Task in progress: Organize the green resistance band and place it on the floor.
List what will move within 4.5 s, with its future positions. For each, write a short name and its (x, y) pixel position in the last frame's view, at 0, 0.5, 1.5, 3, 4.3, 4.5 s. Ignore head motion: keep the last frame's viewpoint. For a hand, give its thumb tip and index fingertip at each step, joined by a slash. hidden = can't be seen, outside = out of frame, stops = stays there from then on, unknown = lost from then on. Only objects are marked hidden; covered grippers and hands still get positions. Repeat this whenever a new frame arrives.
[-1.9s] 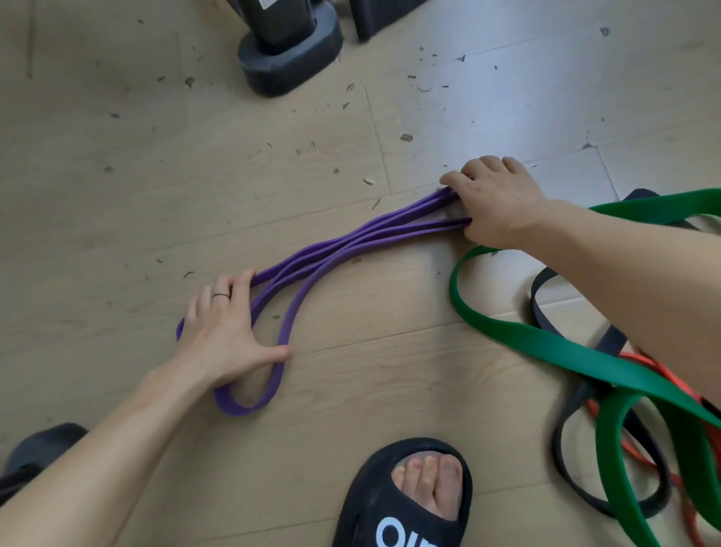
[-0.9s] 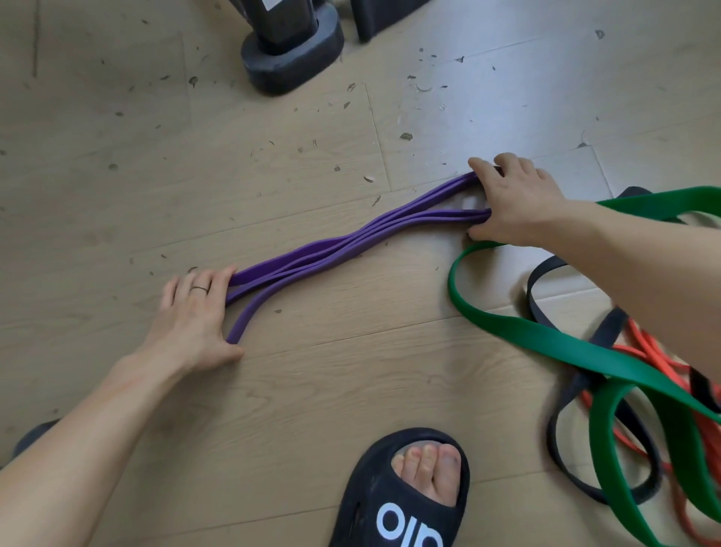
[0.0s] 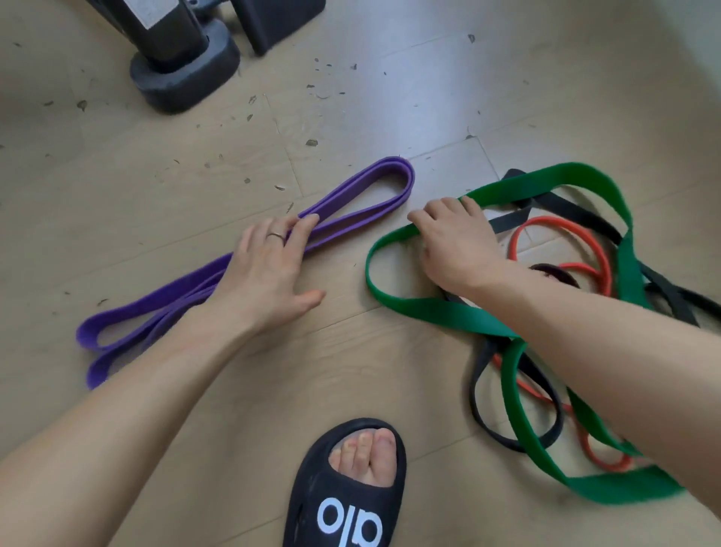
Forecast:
green resistance band: (507, 327) (580, 353) hidden hidden hidden hidden
left hand: (324, 289)/(312, 214) (500, 241)/(498, 226) unknown
right hand: (431, 240)/(421, 221) (568, 236)/(561, 201) unknown

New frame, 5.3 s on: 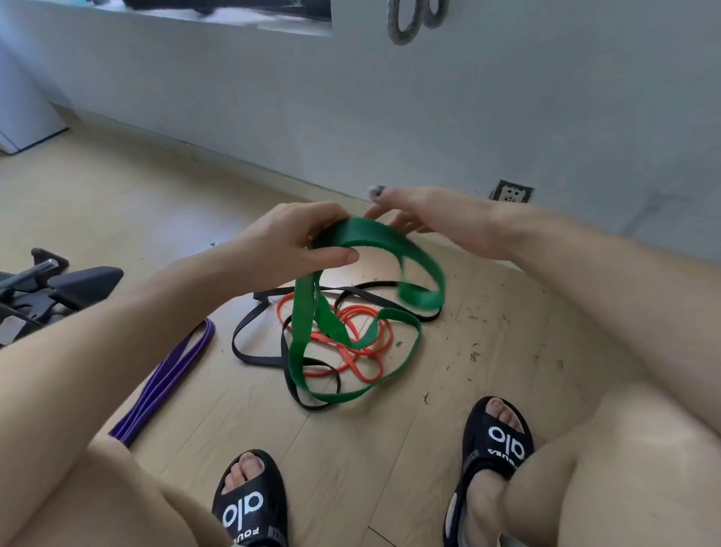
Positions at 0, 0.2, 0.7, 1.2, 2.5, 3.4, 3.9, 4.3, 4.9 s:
green resistance band: (310, 282) (335, 304) (329, 250) (338, 236) (363, 212) (358, 210) (364, 210) (391, 212) (386, 231)
left hand: (362, 252)/(356, 242) (365, 258)/(351, 244) (356, 247)/(338, 238) (370, 252)/(361, 226) (384, 289)/(356, 265) (351, 286)/(355, 268) (361, 257)/(338, 243) (356, 291)/(346, 268) (356, 252)/(346, 234)
right hand: (371, 195)/(357, 226) (336, 229)/(364, 247) (396, 178)/(416, 204) (345, 186)/(377, 217) (367, 139)/(405, 172) (353, 178)/(402, 205) (377, 185)/(394, 239) (367, 187)/(405, 217) (375, 210)/(380, 247)

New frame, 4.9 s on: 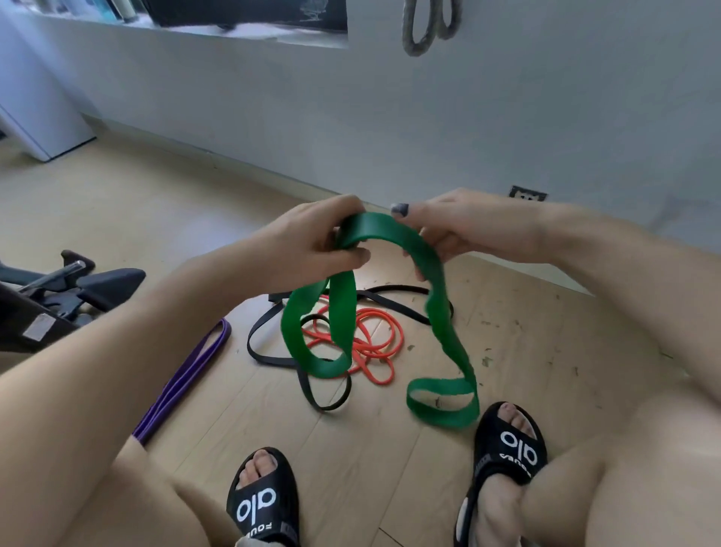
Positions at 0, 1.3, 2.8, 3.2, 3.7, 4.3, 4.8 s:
green resistance band: (400, 233) (400, 259) (415, 254) (419, 269) (429, 250) (437, 239) (440, 240)
left hand: (371, 253)/(362, 237) (372, 239)/(360, 277) (368, 227)/(372, 265) (371, 239)/(359, 247) (325, 211)/(330, 221) (335, 288)/(335, 296) (342, 301)/(343, 293)
right hand: (390, 213)/(394, 249) (371, 216)/(380, 257) (375, 241)/(382, 261) (363, 259)/(365, 272) (380, 247)/(391, 254) (391, 194)/(394, 203) (394, 186)/(401, 195)

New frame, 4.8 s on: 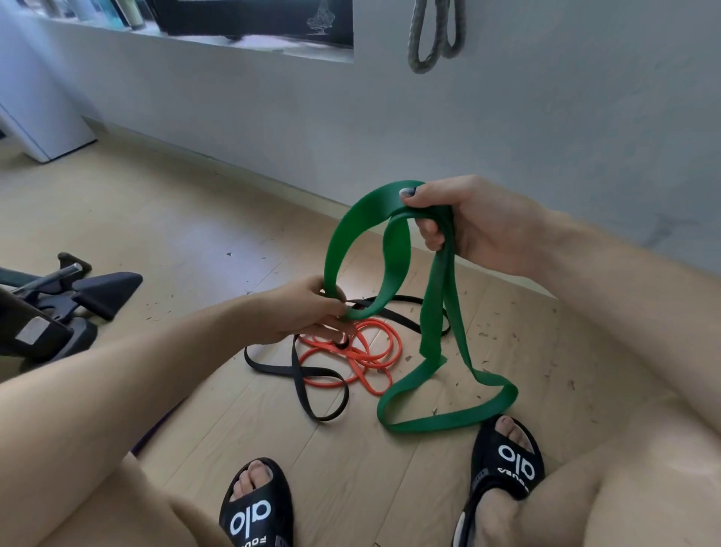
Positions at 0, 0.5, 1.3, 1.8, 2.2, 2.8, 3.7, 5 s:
green resistance band: (444, 254) (470, 259) (426, 301) (405, 257) (399, 247) (378, 251) (378, 247) (364, 245)
left hand: (344, 311)/(346, 303) (287, 285)/(297, 286) (377, 294)/(369, 276) (341, 209)/(332, 208) (289, 328)/(288, 320) (358, 293)/(371, 257) (363, 285)/(355, 259) (353, 268)/(344, 258)
right hand: (401, 201)/(409, 210) (431, 228)/(428, 237) (387, 302)/(373, 277) (425, 311)/(414, 285) (412, 264)/(402, 240) (373, 263)/(348, 220) (380, 278)/(356, 227) (383, 285)/(360, 236)

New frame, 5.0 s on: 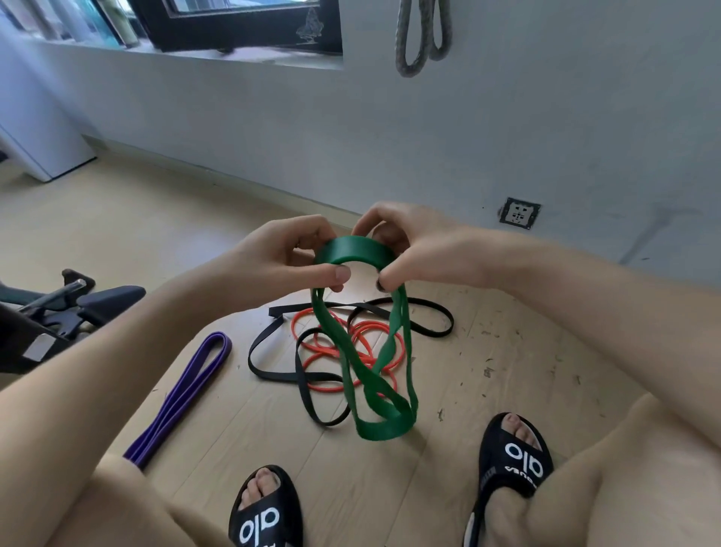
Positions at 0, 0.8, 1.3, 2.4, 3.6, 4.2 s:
green resistance band: (357, 249) (360, 243) (360, 238) (373, 265) (358, 315) (381, 296)
left hand: (347, 273)/(338, 263) (352, 269)/(347, 251) (368, 274)/(360, 254) (398, 281)/(380, 271) (396, 295)/(372, 281) (390, 320)/(376, 310)
right hand: (377, 288)/(353, 241) (374, 274)/(356, 231) (374, 266)/(351, 222) (378, 185)/(390, 176) (383, 221)/(370, 190) (449, 206)/(450, 181)

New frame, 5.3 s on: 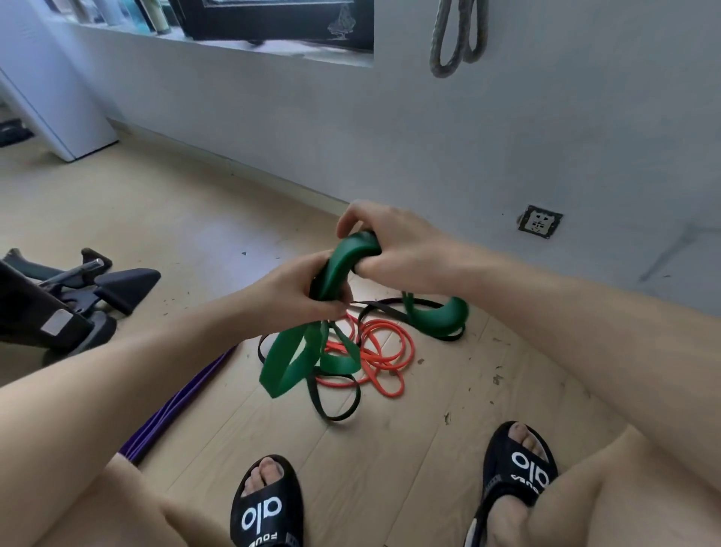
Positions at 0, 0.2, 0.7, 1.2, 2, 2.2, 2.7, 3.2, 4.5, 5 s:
green resistance band: (344, 262) (343, 247) (293, 304) (178, 430) (196, 452) (197, 452) (197, 453) (192, 461) (191, 461) (191, 455)
left hand: (339, 310)/(348, 292) (337, 312)/(329, 298) (249, 344)/(232, 333) (132, 488)/(127, 497) (180, 524)/(148, 501) (186, 533)/(139, 505) (150, 544)/(137, 536) outside outside outside
right hand: (365, 259)/(340, 236) (367, 242)/(352, 217) (358, 297)/(356, 292) (235, 398)/(222, 391) (244, 408)/(235, 400) (247, 417)/(235, 400) (250, 404)/(245, 392) (250, 418)/(239, 387) (270, 406)/(248, 373) (255, 379)/(253, 369)

